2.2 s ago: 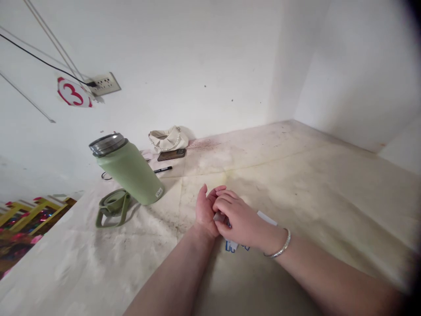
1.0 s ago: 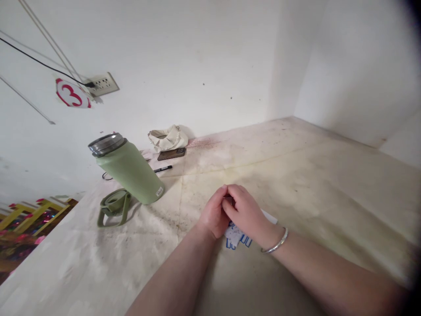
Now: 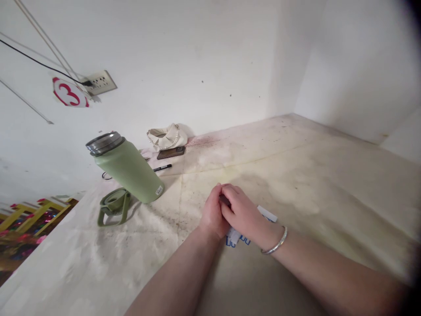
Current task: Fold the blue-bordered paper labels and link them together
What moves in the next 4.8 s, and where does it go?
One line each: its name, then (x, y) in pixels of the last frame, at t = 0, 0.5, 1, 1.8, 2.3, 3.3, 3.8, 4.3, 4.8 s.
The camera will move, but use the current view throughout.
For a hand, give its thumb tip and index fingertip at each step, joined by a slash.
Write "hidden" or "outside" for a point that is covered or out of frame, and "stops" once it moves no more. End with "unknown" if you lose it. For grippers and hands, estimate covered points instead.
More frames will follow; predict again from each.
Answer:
right hand: (223, 200)/(217, 196) (223, 201)/(217, 197) (223, 202)/(217, 198) (223, 203)/(217, 199) (222, 204)/(217, 201) (221, 205)/(217, 203) stops

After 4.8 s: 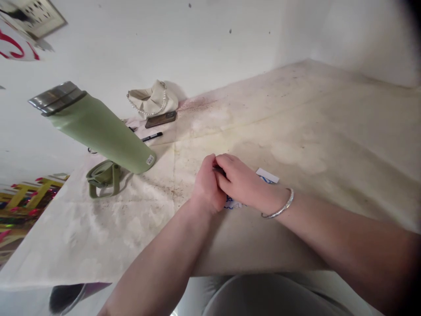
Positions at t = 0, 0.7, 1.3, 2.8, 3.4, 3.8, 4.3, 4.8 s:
left hand: (218, 156)/(222, 163) (219, 159)/(224, 165) (219, 156)/(224, 162) (220, 157)/(225, 162) (219, 158)/(227, 163) (212, 159)/(224, 159) (211, 156)/(223, 159) (209, 154)/(217, 161)
right hand: (217, 171)/(213, 171) (218, 172)/(215, 173) (216, 171)/(214, 171) (218, 170)/(216, 172) (217, 172)/(217, 173) (218, 169)/(214, 171) (223, 163)/(216, 158) (217, 176)/(206, 172)

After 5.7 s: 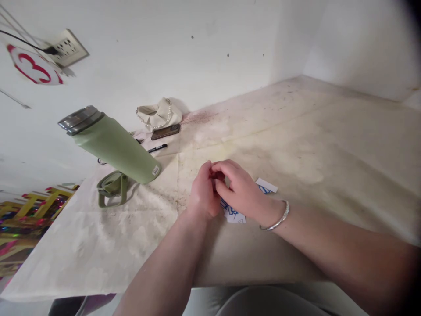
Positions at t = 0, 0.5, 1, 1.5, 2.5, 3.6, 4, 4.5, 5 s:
left hand: (211, 164)/(217, 172) (215, 164)/(221, 168) (218, 165)/(221, 168) (219, 165)/(224, 170) (219, 169)/(221, 175) (222, 171)/(221, 179) stops

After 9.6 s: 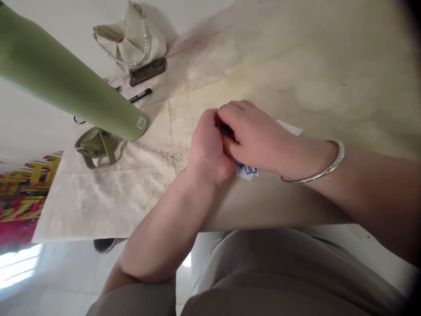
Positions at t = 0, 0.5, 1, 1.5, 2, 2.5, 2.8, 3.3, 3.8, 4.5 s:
left hand: (225, 111)/(223, 121) (222, 111)/(220, 124) (223, 109)/(222, 124) (221, 114)/(219, 124) (218, 112)/(211, 129) unknown
right hand: (227, 134)/(218, 132) (226, 135)/(217, 130) (226, 135)/(219, 133) (226, 135)/(217, 128) (227, 141)/(223, 132) (229, 141)/(232, 137) (228, 131)/(228, 132) (223, 116)/(227, 124) stops

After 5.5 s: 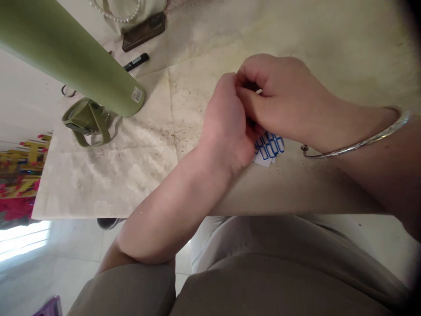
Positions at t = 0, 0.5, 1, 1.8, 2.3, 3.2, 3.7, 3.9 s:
small folded white paper label: hidden hidden hidden (240, 92) (242, 85) (235, 86) stops
left hand: (245, 82)/(253, 83) (243, 81)/(258, 78) (237, 82)/(246, 86) (243, 63)/(264, 71) (239, 66)/(262, 72) (235, 63)/(258, 64) (233, 67)/(252, 64) (232, 67)/(253, 68)
right hand: (237, 94)/(236, 98) (237, 91)/(233, 92) (237, 88)/(239, 96) (238, 80)/(240, 81) (239, 63)/(238, 70) (238, 67)/(233, 72) (236, 73)/(233, 84) (234, 75)/(227, 81)

